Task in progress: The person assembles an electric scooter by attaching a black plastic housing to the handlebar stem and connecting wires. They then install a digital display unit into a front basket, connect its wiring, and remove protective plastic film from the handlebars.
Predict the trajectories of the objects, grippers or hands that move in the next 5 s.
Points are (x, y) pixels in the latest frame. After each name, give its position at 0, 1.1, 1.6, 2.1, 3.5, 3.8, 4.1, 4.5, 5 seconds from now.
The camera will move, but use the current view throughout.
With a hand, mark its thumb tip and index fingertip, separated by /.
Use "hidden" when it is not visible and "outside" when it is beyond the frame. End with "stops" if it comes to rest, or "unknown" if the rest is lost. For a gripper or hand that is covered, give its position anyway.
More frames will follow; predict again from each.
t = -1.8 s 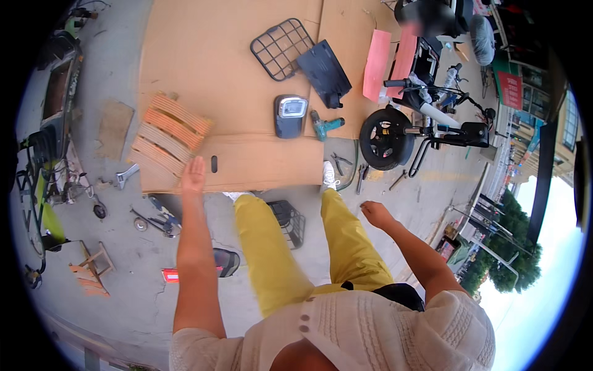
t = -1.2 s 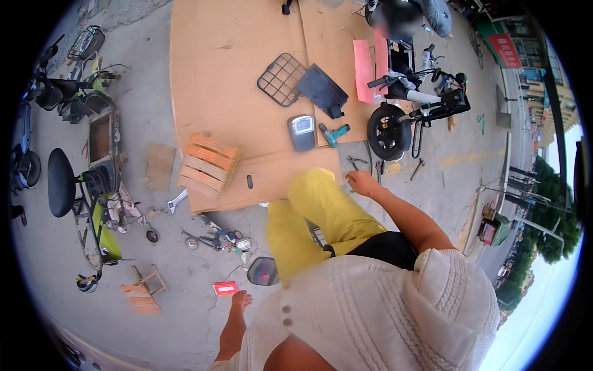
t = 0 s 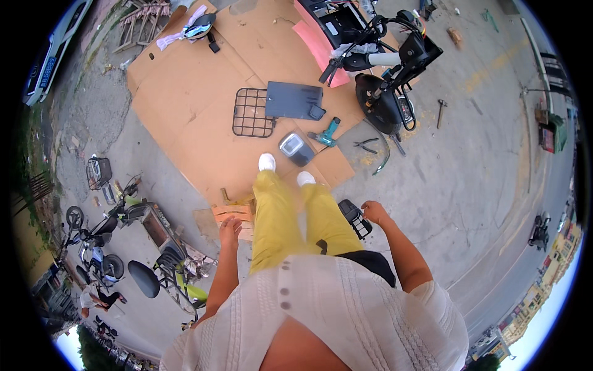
black wire basket lid: (254, 112) (254, 112) (240, 116) (218, 92) (245, 60) stops
dark plastic cover panel: (295, 101) (295, 101) (288, 89) (259, 67) (269, 61) stops
black housing with headlight: (296, 149) (296, 149) (296, 149) (296, 149) (291, 157) (298, 156) (313, 156) (312, 176) (348, 210)
left hand: (232, 219)/(234, 217) (247, 138)/(252, 143) (228, 137)/(230, 135) (213, 117)/(214, 114) (280, 152)/(278, 145) (283, 155)/(283, 145) (294, 153)/(295, 140) (289, 158)/(289, 154) (286, 150)/(283, 158)
right hand: (366, 210)/(362, 208) (321, 119)/(318, 127) (309, 106)/(310, 103) (275, 75)/(275, 72) (306, 172)/(305, 170) (314, 172)/(312, 169) (325, 175)/(322, 172) (324, 188)/(321, 183) (334, 226)/(335, 226)

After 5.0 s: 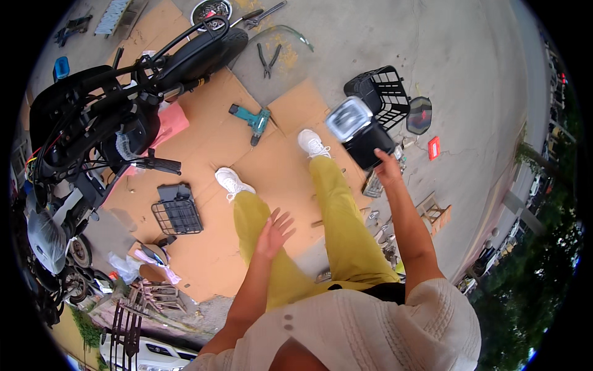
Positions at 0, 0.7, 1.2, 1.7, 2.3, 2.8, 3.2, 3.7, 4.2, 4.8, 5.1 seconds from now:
black housing with headlight: (359, 133) (380, 93) (374, 88) (374, 88) hidden hidden hidden hidden hidden hidden hidden
black electric scooter: (107, 116) (107, 116) (107, 116) (107, 116) (148, 120) (144, 135) (142, 133) (124, 115) (126, 97) (115, 107) (117, 98)
blue and black turn signal: (124, 130) (124, 130) (124, 130) (124, 130) (124, 130) (124, 130) (124, 130) (124, 130) (123, 122) (132, 136) (133, 144)
left hand: (268, 220)/(280, 211) (255, 191)/(266, 182) (233, 168)/(241, 162) (212, 178)/(226, 171) (145, 235)/(158, 236) (125, 239)/(140, 242) unknown
right hand: (377, 151)/(377, 143) (387, 103)/(391, 106) (388, 102)/(388, 95) (242, 53)/(239, 48) (196, 44)/(199, 35) (202, 39)/(204, 32) (205, 34)/(206, 26) (205, 40)/(208, 36) (207, 36)/(216, 34) (201, 41)/(208, 41) (196, 45)/(205, 44)

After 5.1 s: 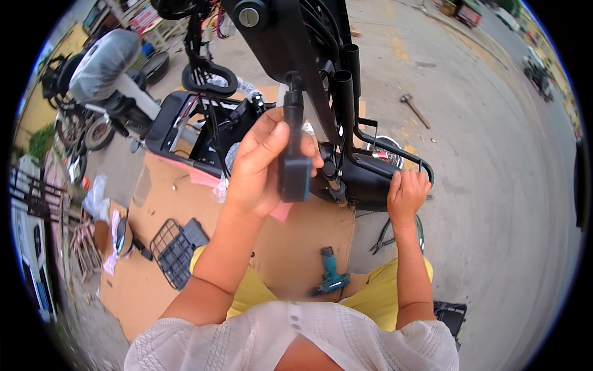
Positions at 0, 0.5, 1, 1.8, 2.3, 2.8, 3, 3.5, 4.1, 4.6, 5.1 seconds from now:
black electric scooter: (310, 116) (299, 130) (312, 141) (338, 159) (338, 159) (338, 159) (338, 159) (325, 122) (304, 130) (305, 122) (315, 112)
blue and black turn signal: (295, 174) (270, 168) (246, 147) (237, 153) (240, 156) (254, 117) (242, 166) (237, 153) (249, 152) (270, 149) (248, 158)
left hand: (276, 123)/(296, 113) (315, 173)/(267, 110) (260, 131)/(236, 109) (281, 104)/(264, 97) (278, 99)/(269, 93) (269, 119)/(253, 103) (272, 116)/(251, 117) (279, 99)/(270, 120) (290, 98)/(272, 123) (298, 95)/(291, 115) (277, 99)/(283, 115)
right hand: (395, 172)/(399, 179) (388, 170)/(392, 176) (386, 167)/(390, 174) (360, 150)/(366, 121) (291, 105)/(276, 79) (291, 104)/(279, 78) (327, 100)/(327, 72) (351, 55)/(347, 38) (310, 88)/(354, 43) (315, 85)/(358, 43) (305, 92)/(353, 46)

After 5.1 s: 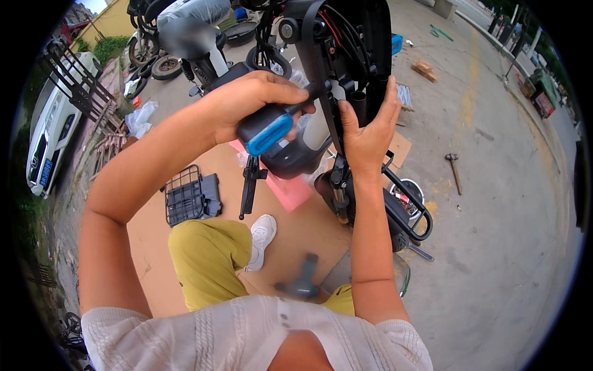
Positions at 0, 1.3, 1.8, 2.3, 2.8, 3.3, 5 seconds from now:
black electric scooter: (329, 116) (348, 120) (347, 121) (337, 131) (340, 136) (345, 126) (339, 125)
left hand: (305, 96)/(309, 111) (305, 84)/(306, 106) (307, 83)/(305, 107) (306, 83)/(308, 110) (305, 84)/(305, 112) (303, 84)/(300, 111) (278, 70)/(303, 103)

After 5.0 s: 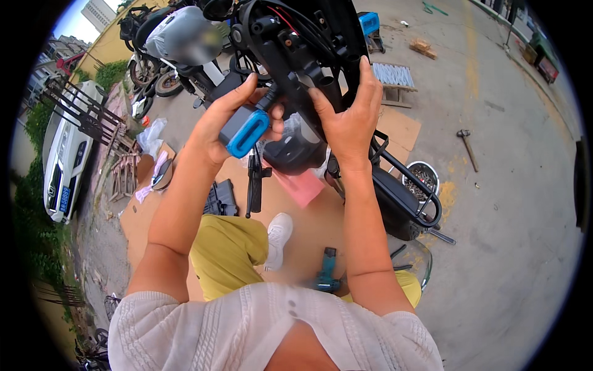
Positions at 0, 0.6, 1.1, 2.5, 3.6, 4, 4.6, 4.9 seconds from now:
black electric scooter: (312, 113) (326, 100) (327, 98) (308, 110) (311, 119) (313, 129) (318, 128) (318, 129)
left hand: (249, 73)/(280, 99) (277, 84)/(287, 103) (285, 79)/(288, 109) (273, 81)/(278, 104) (238, 69)/(271, 89) (265, 116)/(249, 101) (266, 126)/(241, 104) (320, 200)/(317, 176)
right hand: (312, 91)/(366, 58) (329, 94)/(375, 62) (333, 92)/(377, 64) (307, 93)/(366, 60) stops

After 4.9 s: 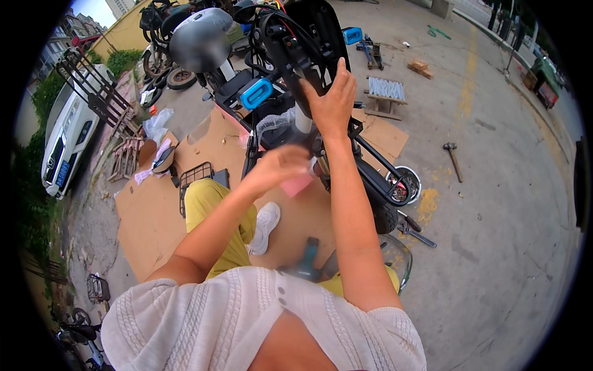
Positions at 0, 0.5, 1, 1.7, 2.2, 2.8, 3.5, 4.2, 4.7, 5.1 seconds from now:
black electric scooter: (306, 111) (302, 116) (303, 113) (302, 108) (306, 101) (307, 100) (300, 98) (303, 97) (307, 101) (298, 119)
black wired display unit: (245, 12) (245, 12) (245, 12) (245, 12) (244, 12) outside (242, 5) (234, 9) (237, 7) hidden
left hand: (302, 169)/(303, 152) (310, 241)/(311, 232) (307, 234)/(309, 229) (220, 118)/(236, 112) (268, 27)/(265, 19) (276, 1)/(283, 6) (247, 9)/(276, 8) (248, 4)/outside outside outside
right hand: (302, 82)/(344, 60) (303, 81)/(344, 59) (304, 80)/(345, 59) (313, 84)/(349, 61) (322, 85)/(354, 63) (321, 85)/(355, 64) (311, 84)/(350, 62) (318, 85)/(357, 64) (321, 83)/(356, 61) (301, 82)/(337, 62)

